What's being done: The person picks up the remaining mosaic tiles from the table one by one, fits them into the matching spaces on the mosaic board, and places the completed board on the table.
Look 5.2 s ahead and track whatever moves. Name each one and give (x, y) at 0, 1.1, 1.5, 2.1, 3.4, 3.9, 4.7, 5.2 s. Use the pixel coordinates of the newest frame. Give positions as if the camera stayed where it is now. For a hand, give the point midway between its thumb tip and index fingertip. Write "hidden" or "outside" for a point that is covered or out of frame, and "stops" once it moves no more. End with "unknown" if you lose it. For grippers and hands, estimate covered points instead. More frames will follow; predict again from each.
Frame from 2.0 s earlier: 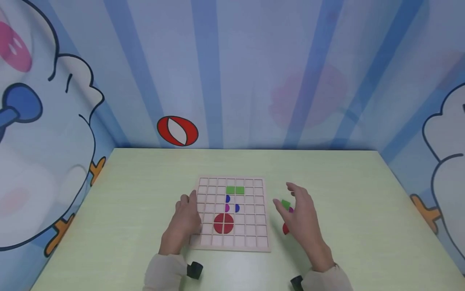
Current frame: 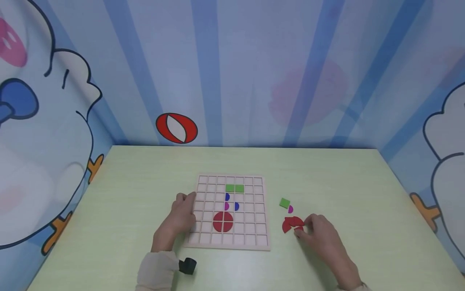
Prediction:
red quarter-circle tile: (299, 230) (301, 229) (302, 228) (303, 228) (283, 202) (267, 201) (248, 212) (245, 219)
right hand: (295, 222) (296, 224) (296, 223) (296, 223) (279, 198) (263, 197) (246, 208) (240, 211)

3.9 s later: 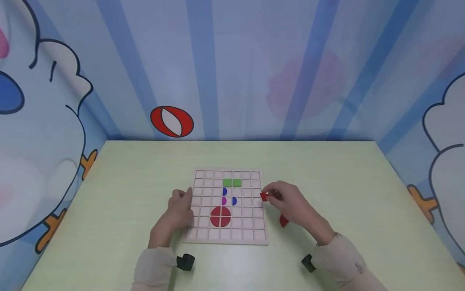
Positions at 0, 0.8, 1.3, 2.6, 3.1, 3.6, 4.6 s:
red quarter-circle tile: (264, 196) (245, 208) (242, 214) (235, 222) stops
right hand: (261, 192) (244, 203) (238, 206) (230, 217) (232, 218) stops

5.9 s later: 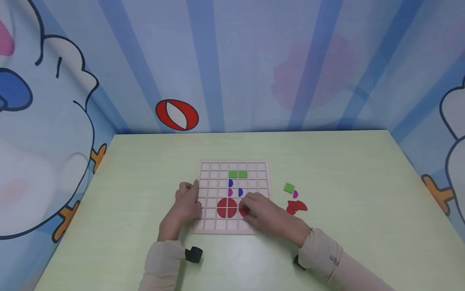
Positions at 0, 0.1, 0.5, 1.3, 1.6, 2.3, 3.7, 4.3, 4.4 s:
red quarter-circle tile: (302, 206) (302, 206) (302, 206) (302, 206) (302, 206) (302, 206) (301, 206) (293, 205) (292, 204)
right hand: (239, 211) (239, 211) (241, 209) (260, 204) (269, 200) (290, 200) (293, 205) (285, 201) (284, 201)

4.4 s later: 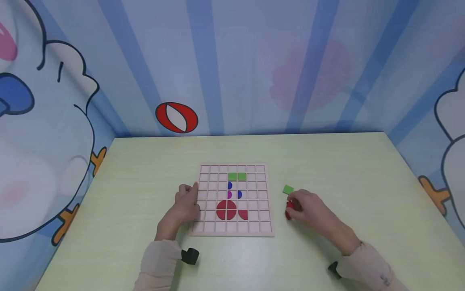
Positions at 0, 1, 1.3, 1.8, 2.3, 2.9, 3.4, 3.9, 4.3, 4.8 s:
red quarter-circle tile: (291, 205) (268, 210) (264, 211) (258, 214) (255, 214) stops
right hand: (283, 203) (260, 207) (257, 209) (252, 210) (250, 210) (250, 211) (249, 210) (265, 202) (281, 201) (289, 203)

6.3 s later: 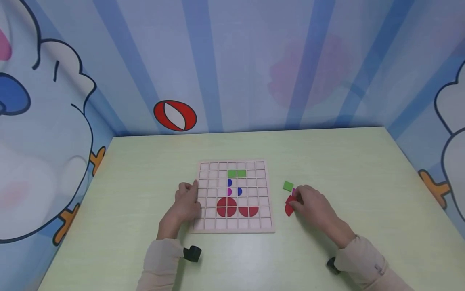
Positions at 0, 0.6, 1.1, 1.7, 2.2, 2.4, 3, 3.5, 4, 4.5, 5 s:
red quarter-circle tile: (291, 200) (286, 203) (284, 197) (279, 189) (273, 187) (271, 187) (270, 187) (263, 187) (253, 191) (247, 197) (245, 201)
right hand: (288, 198) (284, 196) (282, 191) (276, 182) (270, 180) (268, 180) (267, 180) (257, 178) (246, 182) (239, 189) (236, 194)

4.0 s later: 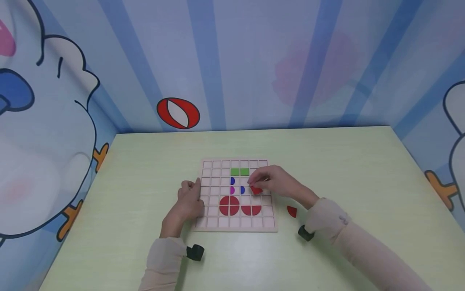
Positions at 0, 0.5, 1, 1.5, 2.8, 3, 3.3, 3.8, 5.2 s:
red quarter-circle tile: (256, 190) (250, 196) (247, 200) stops
right hand: (249, 181) (242, 187) (239, 193) (239, 192) (263, 186) (266, 188) (274, 192) (281, 199) (284, 207)

